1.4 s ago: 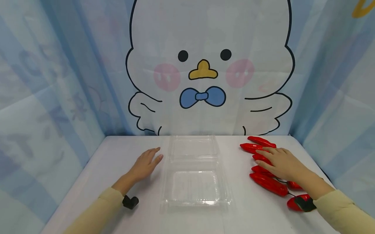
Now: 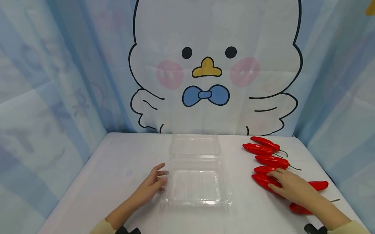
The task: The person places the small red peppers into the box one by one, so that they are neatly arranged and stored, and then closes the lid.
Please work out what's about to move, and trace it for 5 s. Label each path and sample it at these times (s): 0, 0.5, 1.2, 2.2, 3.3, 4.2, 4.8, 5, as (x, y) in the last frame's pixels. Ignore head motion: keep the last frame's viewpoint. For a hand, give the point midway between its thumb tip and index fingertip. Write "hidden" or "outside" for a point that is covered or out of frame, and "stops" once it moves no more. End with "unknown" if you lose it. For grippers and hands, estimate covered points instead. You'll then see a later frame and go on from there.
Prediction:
red chili pepper: (270, 185) (268, 184) (267, 184) (265, 183) (256, 177) (248, 171) (239, 173) (236, 173)
right hand: (268, 183) (262, 181) (262, 180) (258, 177) (250, 172) (241, 166) (232, 167) (230, 168)

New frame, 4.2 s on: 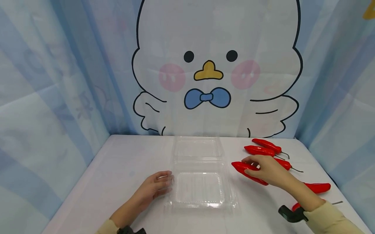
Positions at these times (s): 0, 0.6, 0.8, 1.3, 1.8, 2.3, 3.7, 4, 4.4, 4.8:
red chili pepper: (250, 173) (241, 174) (237, 174) (231, 175) (223, 175) (213, 179) (195, 186) (193, 187) (192, 192) (192, 195)
right hand: (243, 167) (234, 169) (232, 169) (226, 170) (218, 172) (208, 175) (190, 181) (188, 184) (186, 188) (187, 192)

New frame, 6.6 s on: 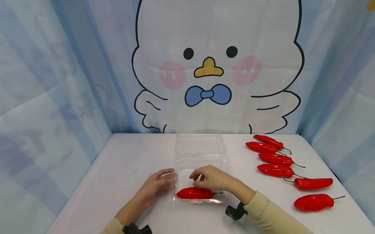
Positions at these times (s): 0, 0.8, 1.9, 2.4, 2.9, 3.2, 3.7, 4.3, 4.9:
right hand: (193, 181) (198, 179) (216, 174) (229, 173) (245, 181) (258, 187) (280, 191) (300, 199) (311, 205)

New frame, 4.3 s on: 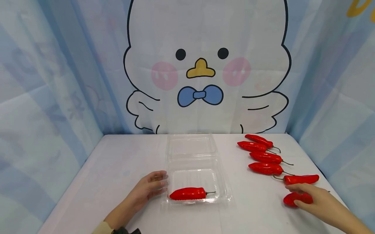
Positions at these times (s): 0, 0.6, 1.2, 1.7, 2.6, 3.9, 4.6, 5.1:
red chili pepper: (301, 199) (301, 196) (298, 195) (294, 194) (288, 192) (260, 181) (247, 174) (238, 173)
right hand: (289, 195) (299, 201) (292, 198) (288, 195) (280, 191) (252, 181) (240, 175) (232, 175)

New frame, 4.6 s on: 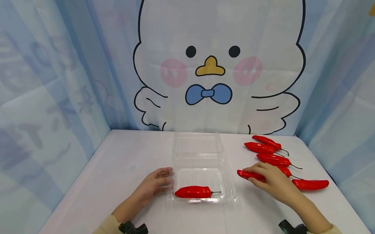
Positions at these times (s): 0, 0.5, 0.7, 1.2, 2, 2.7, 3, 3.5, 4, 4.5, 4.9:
red chili pepper: (255, 177) (247, 175) (244, 175) (231, 176) (223, 176) (216, 176) (215, 177) (210, 177) (207, 177) (202, 178) (200, 178)
right hand: (247, 176) (239, 176) (236, 176) (224, 176) unknown

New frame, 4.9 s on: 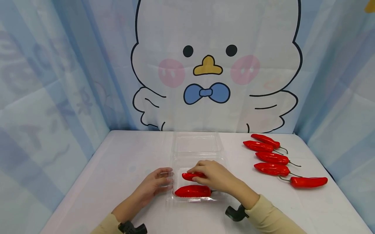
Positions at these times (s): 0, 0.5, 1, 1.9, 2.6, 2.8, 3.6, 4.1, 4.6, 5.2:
red chili pepper: (199, 177) (196, 180) (193, 180) (193, 178) (192, 181) stops
right hand: (192, 176) (189, 178) (190, 178) (195, 175) (194, 176) (195, 176) (199, 174) (206, 171) (211, 169) (224, 167)

